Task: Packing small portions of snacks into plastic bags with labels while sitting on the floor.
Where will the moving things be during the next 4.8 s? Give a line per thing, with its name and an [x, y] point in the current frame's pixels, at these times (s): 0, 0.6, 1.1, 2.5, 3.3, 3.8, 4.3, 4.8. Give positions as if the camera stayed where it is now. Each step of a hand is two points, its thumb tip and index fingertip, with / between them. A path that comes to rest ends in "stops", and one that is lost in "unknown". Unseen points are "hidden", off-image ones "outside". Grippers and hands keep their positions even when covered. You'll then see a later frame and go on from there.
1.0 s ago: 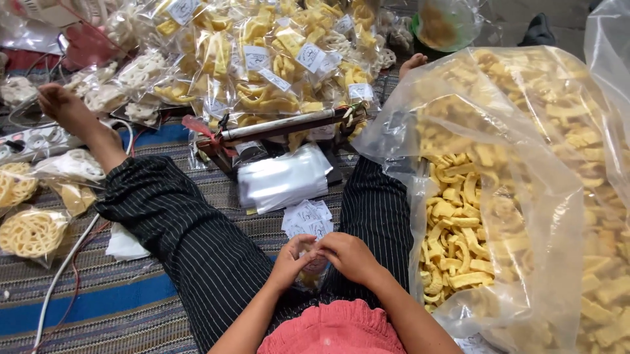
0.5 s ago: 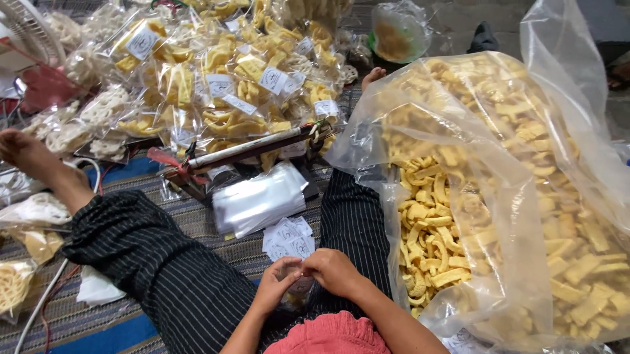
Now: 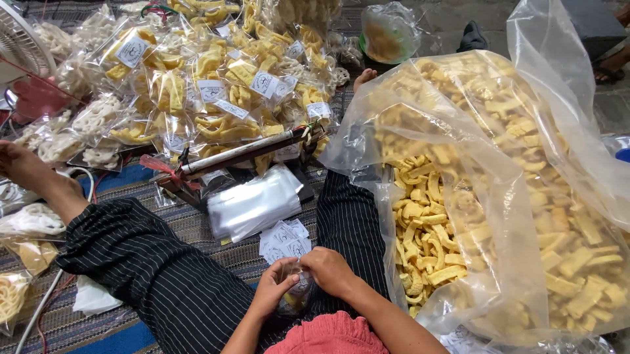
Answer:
left hand: [299, 279]/[296, 260] [302, 280]/[299, 263] [304, 282]/[300, 264] [278, 264]/[282, 258] [275, 263]/[280, 258] [281, 263]/[285, 258] [285, 267]/[289, 262] [285, 268]/[289, 262]
right hand: [307, 267]/[307, 269] [309, 267]/[301, 266] [307, 278]/[304, 277] [307, 258]/[301, 247] [308, 255]/[298, 255] [306, 262]/[302, 265] stops

